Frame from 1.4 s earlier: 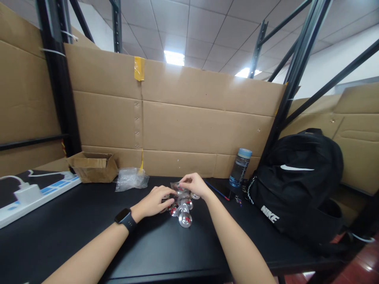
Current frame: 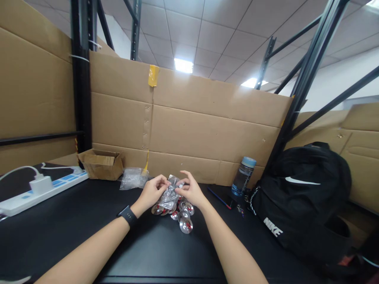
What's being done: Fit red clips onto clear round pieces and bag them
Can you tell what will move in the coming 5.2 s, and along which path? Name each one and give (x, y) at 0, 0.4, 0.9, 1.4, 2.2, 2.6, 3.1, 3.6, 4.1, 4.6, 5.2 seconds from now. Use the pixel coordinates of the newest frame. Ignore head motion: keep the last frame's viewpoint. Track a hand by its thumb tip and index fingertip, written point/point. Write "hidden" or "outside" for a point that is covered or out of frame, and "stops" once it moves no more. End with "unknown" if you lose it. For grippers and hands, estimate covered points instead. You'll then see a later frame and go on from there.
small clear plastic bag: (171, 190) (174, 190) (174, 187) (174, 186) (152, 173) (150, 179) (147, 176) stops
left hand: (170, 185)/(168, 184) (171, 189)/(175, 185) (171, 189)/(174, 183) (170, 190)/(172, 182) (149, 181)/(152, 180) (152, 189)/(150, 185) (166, 192)/(172, 189) (170, 182)/(169, 180) (179, 183)/(180, 185) (179, 196)/(184, 193) (174, 197)/(176, 192)
right hand: (177, 190)/(181, 174) (179, 190)/(180, 186) (179, 187)/(178, 184) (178, 192)/(177, 179) (176, 193)/(175, 176) (177, 192)/(175, 176) (179, 189)/(177, 176) (180, 189)/(178, 181) (195, 191)/(197, 188) (186, 188)/(186, 187) (180, 194)/(179, 190)

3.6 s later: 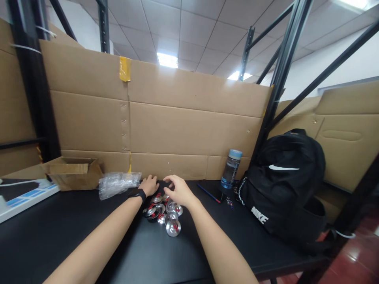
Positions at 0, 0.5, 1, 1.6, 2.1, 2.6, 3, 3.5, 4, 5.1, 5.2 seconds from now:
clear round piece: hidden hidden hidden hidden (166, 198) (164, 185) (164, 193) (162, 192) (181, 191) hidden hidden
left hand: (159, 183)/(158, 181) (166, 183)/(169, 184) (167, 197)/(172, 193) (162, 198)/(165, 192) (161, 192)/(162, 194) (159, 180)/(161, 178) (163, 187)/(165, 185) (162, 194)/(164, 191) (150, 197)/(153, 196) (163, 199)/(170, 199) (162, 199)/(170, 199)
right hand: (166, 189)/(164, 181) (185, 189)/(188, 185) (175, 187)/(175, 186) (168, 194)/(168, 190) (167, 194)/(165, 188) (165, 183)/(166, 187) (163, 183)/(167, 186) (160, 190)/(165, 191) (179, 192)/(182, 189) (172, 196)/(170, 198) (171, 199)/(169, 199)

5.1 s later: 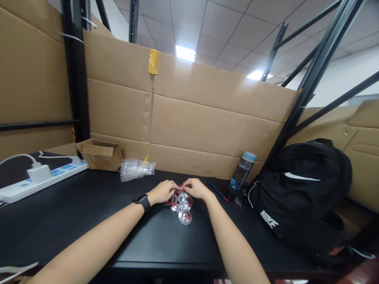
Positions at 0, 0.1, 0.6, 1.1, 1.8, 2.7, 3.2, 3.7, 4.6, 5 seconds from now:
clear round piece: (179, 189) (180, 189) (181, 189) (181, 185) (196, 185) hidden hidden hidden hidden hidden
left hand: (175, 189)/(181, 191) (174, 189)/(181, 191) (177, 187)/(181, 187) (182, 185)/(181, 185) (166, 186)/(165, 187) (166, 187)/(168, 188) (168, 186)/(167, 187) (165, 186)/(167, 187) stops
right hand: (184, 188)/(181, 190) (183, 190)/(180, 190) (182, 187)/(180, 187) (181, 180)/(178, 179) (195, 188)/(193, 183) (197, 190)/(193, 187) (194, 184)/(192, 182) (181, 188)/(177, 188) (187, 179)/(183, 179) (188, 179)/(183, 178)

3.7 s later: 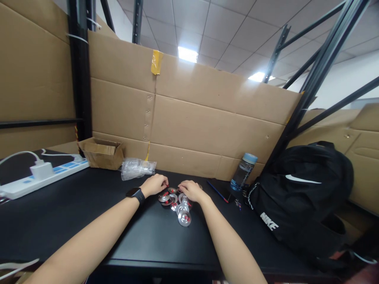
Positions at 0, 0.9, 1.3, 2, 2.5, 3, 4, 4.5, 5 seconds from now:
clear round piece: (187, 184) (187, 183) (186, 182) (180, 179) (178, 179) (184, 179) (196, 185) hidden hidden
left hand: (165, 186)/(167, 187) (165, 184)/(169, 185) (164, 185)/(167, 187) (178, 179)/(180, 179) (174, 179)/(175, 178) (172, 179)/(173, 179) (164, 186)/(166, 186) stops
right hand: (181, 188)/(177, 188) (188, 180)/(183, 180) (188, 179)/(183, 179) (181, 175)/(180, 175) (174, 184)/(174, 173) (180, 185)/(178, 174) (195, 188)/(193, 185) (192, 188)/(189, 187) (189, 187)/(187, 187)

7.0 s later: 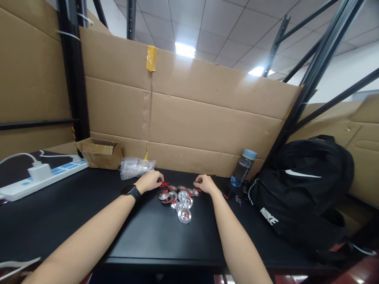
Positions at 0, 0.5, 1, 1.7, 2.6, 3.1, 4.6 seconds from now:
clear round piece: (184, 196) (184, 196) (181, 192) (184, 182) (178, 181) (181, 180) (196, 183)
left hand: (161, 182)/(163, 183) (161, 182)/(163, 184) (162, 182)/(164, 184) (170, 178)/(173, 178) (177, 180)/(179, 180) (179, 177)/(181, 179) (165, 183)/(166, 185)
right hand: (196, 184)/(196, 183) (186, 182)/(185, 179) (179, 198)/(176, 192) (187, 180)/(183, 178) (175, 181)/(177, 173) (179, 181)/(180, 172) (192, 180)/(191, 179)

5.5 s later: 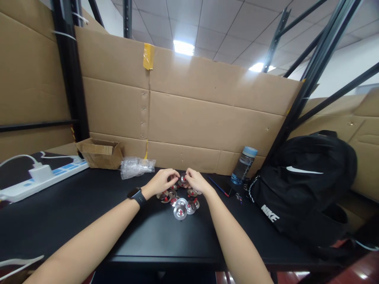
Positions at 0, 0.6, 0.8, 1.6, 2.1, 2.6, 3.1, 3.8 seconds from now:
clear round piece: (183, 181) (178, 180) (179, 180) (196, 181) hidden hidden hidden hidden
clear round piece: hidden hidden hidden (181, 203) (183, 202) (180, 203) (182, 185) (176, 179)
left hand: (177, 179)/(180, 178) (178, 179)/(180, 177) (177, 177)/(179, 175) (165, 180)/(167, 182) (186, 202)/(186, 202) (184, 222)/(188, 210) (183, 184)/(184, 185) (178, 175)/(180, 172)
right hand: (183, 177)/(186, 178) (175, 179)/(181, 177) (177, 176)/(182, 175) (194, 183)/(194, 182) (194, 185)/(193, 181) (194, 186)/(193, 182) (185, 175)/(183, 176) (177, 181)/(178, 178)

